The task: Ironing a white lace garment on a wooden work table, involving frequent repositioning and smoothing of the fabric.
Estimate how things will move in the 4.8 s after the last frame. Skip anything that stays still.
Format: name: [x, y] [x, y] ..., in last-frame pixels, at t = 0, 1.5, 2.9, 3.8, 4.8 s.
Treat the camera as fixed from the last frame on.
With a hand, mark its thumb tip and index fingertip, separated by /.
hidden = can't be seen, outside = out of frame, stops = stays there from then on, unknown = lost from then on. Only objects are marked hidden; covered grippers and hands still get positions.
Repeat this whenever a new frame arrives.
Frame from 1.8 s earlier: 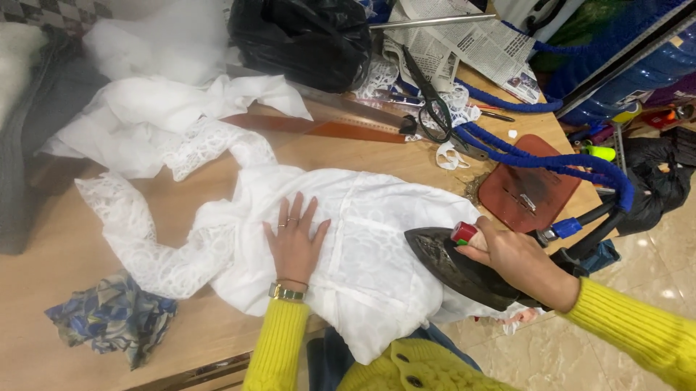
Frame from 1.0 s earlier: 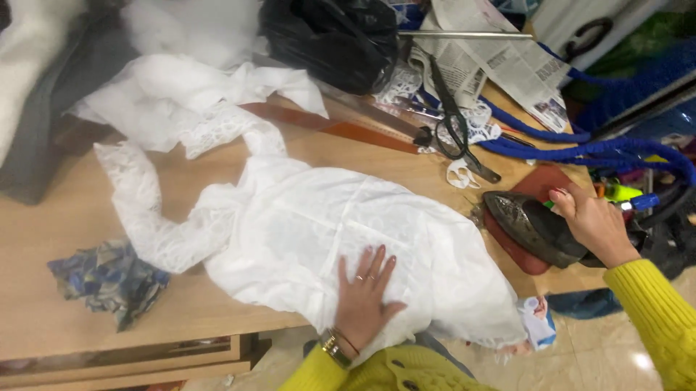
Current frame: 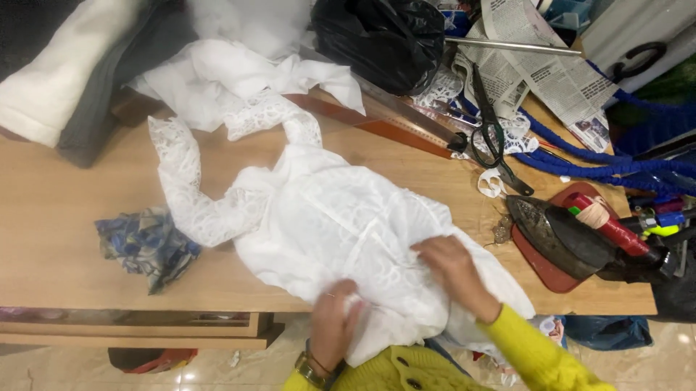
white lace garment: [359, 248] [367, 249] [361, 230] [360, 251] [364, 255]
left hand: [364, 298]/[358, 290] [321, 236]/[316, 233] [301, 238]/[296, 232] [261, 173]/[241, 162] [233, 240]/[256, 237]
right hand: [420, 257]/[412, 249] [402, 199]/[399, 189] [413, 223]/[415, 175] [406, 202]/[414, 202] [447, 269]/[461, 218]

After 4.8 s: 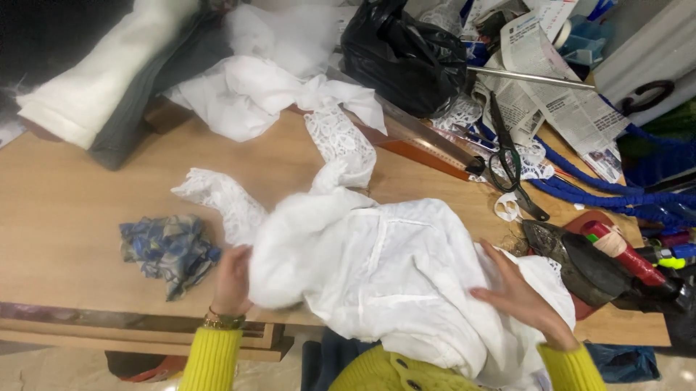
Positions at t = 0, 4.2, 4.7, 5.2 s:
white lace garment: [391, 272] [396, 225] [377, 235] [377, 238]
right hand: [469, 289]/[482, 239] [452, 216]/[464, 193] [442, 195]/[447, 183] [411, 221]/[399, 206]

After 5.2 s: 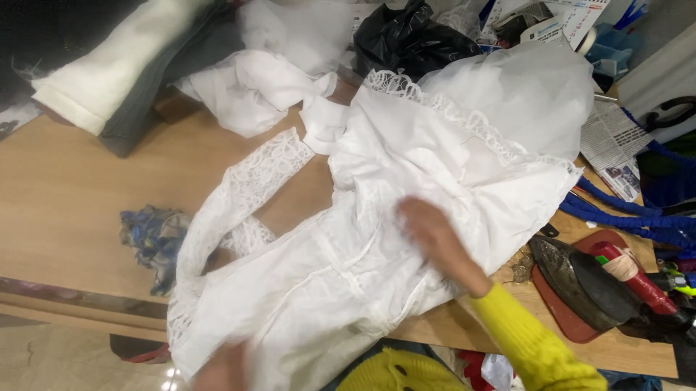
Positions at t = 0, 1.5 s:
right hand: [411, 225]/[400, 208] [431, 230]/[426, 207]

